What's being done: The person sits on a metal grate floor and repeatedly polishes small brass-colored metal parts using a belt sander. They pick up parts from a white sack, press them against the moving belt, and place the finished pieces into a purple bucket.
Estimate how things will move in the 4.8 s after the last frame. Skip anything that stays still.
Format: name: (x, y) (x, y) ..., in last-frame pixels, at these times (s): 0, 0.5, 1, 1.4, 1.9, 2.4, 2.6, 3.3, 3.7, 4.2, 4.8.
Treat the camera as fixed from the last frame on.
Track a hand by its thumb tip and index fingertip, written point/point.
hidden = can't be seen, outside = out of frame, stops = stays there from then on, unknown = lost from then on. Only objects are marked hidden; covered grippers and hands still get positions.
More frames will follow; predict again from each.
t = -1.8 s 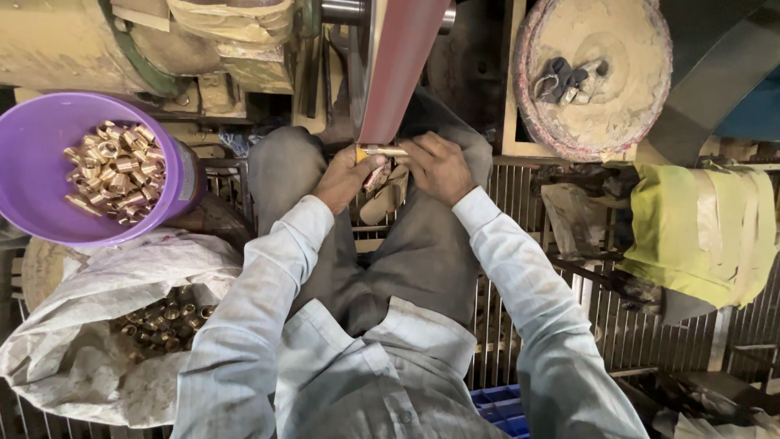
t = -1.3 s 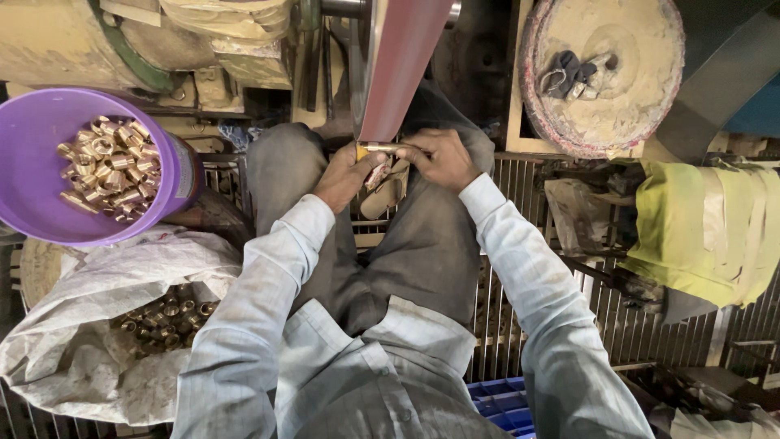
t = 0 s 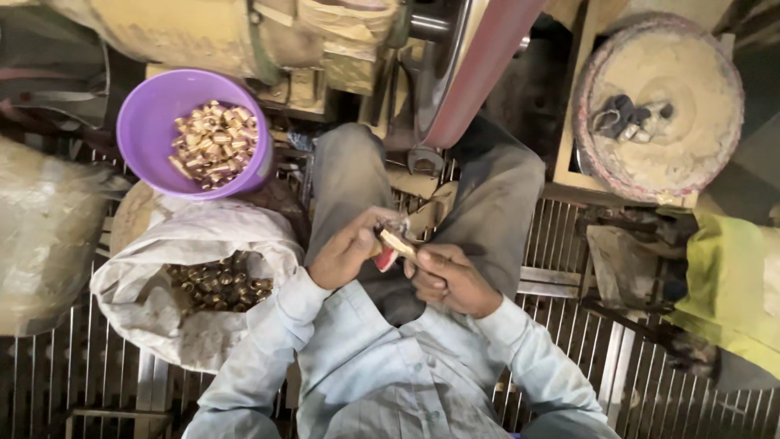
brass-tipped holder rod: (408, 251) (377, 257) (394, 253) (405, 264) (399, 275) (391, 283) (384, 284) (408, 278) (422, 268) (422, 262) (422, 261)
small brass fitting: (389, 238) (361, 245) hidden hidden hidden hidden hidden hidden hidden hidden hidden
small brass fitting: hidden hidden hidden hidden hidden hidden (255, 281) (389, 274) (400, 259) (409, 258) (412, 256)
left hand: (365, 231)/(398, 220) (359, 220)/(367, 237) (190, 120)/(181, 130) (249, 238)/(253, 241) (267, 280)/(265, 271) (260, 280)/(252, 268) (262, 289)/(249, 272) (386, 283)/(391, 262) (396, 272)/(397, 242) (407, 240)/(403, 246) (406, 234)/(405, 241)
right hand: (425, 254)/(413, 275) (379, 258)/(387, 275) (399, 265)/(408, 259) (409, 277)/(407, 278) (404, 288)/(404, 271) (397, 296)/(398, 276) (391, 296)/(393, 277) (417, 291)/(420, 274) (422, 283)/(430, 261) (426, 272)/(431, 255) (421, 265)/(416, 273)

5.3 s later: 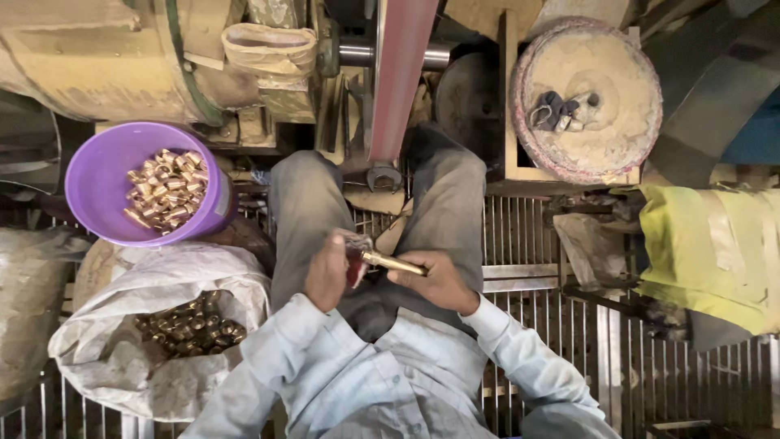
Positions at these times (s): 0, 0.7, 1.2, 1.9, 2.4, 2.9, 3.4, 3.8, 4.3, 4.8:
brass-tipped holder rod: (403, 266) (414, 237) (405, 171) (403, 166) (405, 168) (402, 167) (409, 191) (412, 184) (405, 166) (404, 166)
small brass fitting: (373, 257) (384, 234) (383, 172) (382, 166) (382, 167) (379, 167) (381, 187) (384, 180) (384, 166) (384, 166)
left hand: (340, 237)/(359, 241) (379, 247)/(384, 226) (380, 181)/(391, 179) (382, 174)/(389, 174) (383, 174)/(390, 177) (382, 177)/(389, 176) (380, 197)/(382, 180) (385, 188)/(392, 179) (384, 173)/(393, 176) (383, 173)/(391, 174)
right hand: (392, 277)/(393, 267) (408, 245)/(412, 228) (403, 177)/(407, 162) (400, 171)/(402, 161) (400, 169)/(404, 161) (400, 172)/(404, 163) (409, 182)/(410, 200) (407, 192)/(408, 176) (403, 171)/(406, 159) (402, 169)/(403, 162)

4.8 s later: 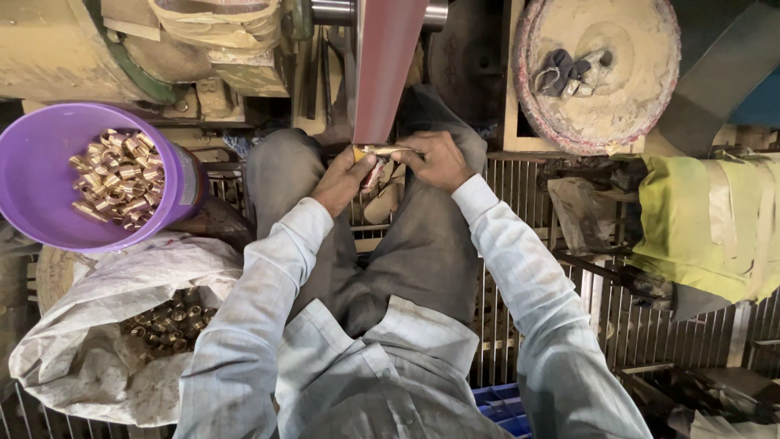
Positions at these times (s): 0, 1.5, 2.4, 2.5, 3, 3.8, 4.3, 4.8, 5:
right hand: (394, 154)/(395, 145) (400, 169)/(399, 153) (395, 152)/(396, 147) (394, 150)/(397, 150) (397, 152)/(399, 168) (400, 159)/(394, 143) (393, 154)/(395, 142) (397, 136)/(407, 154) (395, 142)/(398, 172)

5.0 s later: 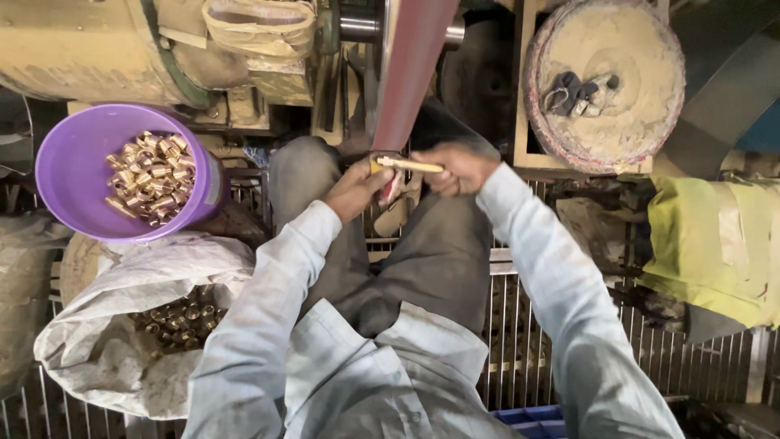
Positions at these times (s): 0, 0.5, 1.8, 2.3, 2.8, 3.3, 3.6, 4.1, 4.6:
brass-tipped holder rod: (419, 166) (422, 237) (410, 155) (409, 156) (416, 255) (416, 229) (414, 167) (411, 157) (405, 208)
small brass fitting: (386, 161) (392, 230) (388, 153) (389, 155) (389, 254) (391, 226) (387, 163) (386, 157) (380, 200)
left hand: (393, 169)/(401, 171) (387, 238)/(402, 214) (391, 162)/(398, 166) (391, 158)/(398, 167) (396, 266)/(398, 236) (392, 240)/(398, 213) (392, 173)/(399, 170) (393, 163)/(398, 166) (390, 211)/(391, 192)
right hand: (414, 150)/(414, 179) (418, 247)/(427, 225) (413, 162)/(411, 148) (406, 156)/(412, 158) (422, 268)/(428, 245) (423, 238)/(429, 220) (418, 173)/(415, 160) (414, 156)/(412, 156) (415, 215)/(416, 202)

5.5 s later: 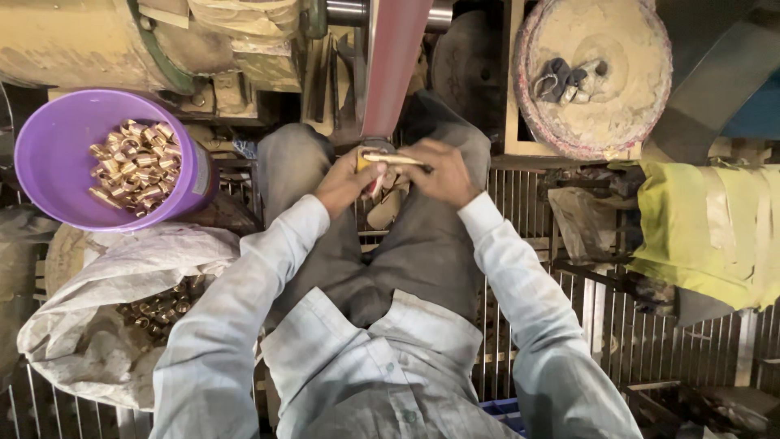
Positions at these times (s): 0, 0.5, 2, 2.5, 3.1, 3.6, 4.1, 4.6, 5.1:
brass-tipped holder rod: (405, 160) (404, 145) (299, 265) (279, 271) (302, 263) (301, 267) (293, 259) (289, 268) (313, 286)
small brass fitting: (374, 156) (373, 145) (273, 262) (160, 230) hidden hidden hidden hidden hidden
small brass fitting: hidden hidden hidden hidden hidden hidden hidden (184, 299) (286, 289)
left hand: (383, 165)/(386, 157) (381, 148)/(386, 155) (254, 261)/(284, 254) (126, 210)/(176, 223) (168, 263)/(182, 272) (202, 297)/(205, 298) (195, 295)/(201, 294) (196, 295)/(191, 286) (279, 292)/(283, 280)
right hand: (400, 165)/(399, 149) (396, 155)/(393, 141) (298, 279)/(306, 280) (286, 286)/(289, 267) (309, 275)/(308, 266) (307, 275)/(309, 265) (299, 270)/(302, 258) (297, 280)/(297, 264) (324, 296)/(318, 275)

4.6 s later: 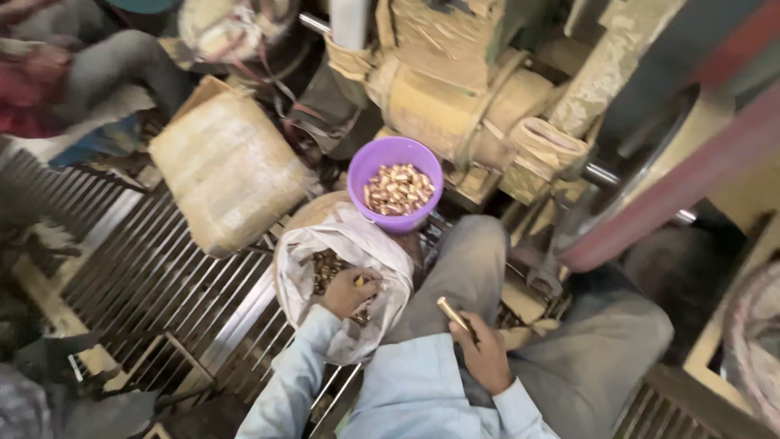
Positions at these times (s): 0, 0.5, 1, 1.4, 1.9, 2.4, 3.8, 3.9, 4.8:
brass-tipped holder rod: (453, 315) (476, 335) (492, 346) (511, 351) (512, 375) (537, 356) (597, 298) stops
small brass fitting: (372, 282) (455, 322) (473, 326) (490, 326) (504, 361) (521, 335) (575, 283) stops
left hand: (381, 285)/(381, 278) (448, 320)/(455, 315) (466, 315)/(474, 320) (480, 309)/(484, 304) (510, 341)/(502, 346) (496, 295)/(509, 309) (576, 293)/(582, 302) (578, 292)/(581, 302) (576, 289)/(581, 296)
right hand: (454, 326)/(459, 317) (478, 348)/(486, 329) (488, 351)/(491, 340) (502, 357)/(511, 343) (503, 377)/(496, 366) (541, 366)/(522, 369) (598, 304)/(605, 294) stops

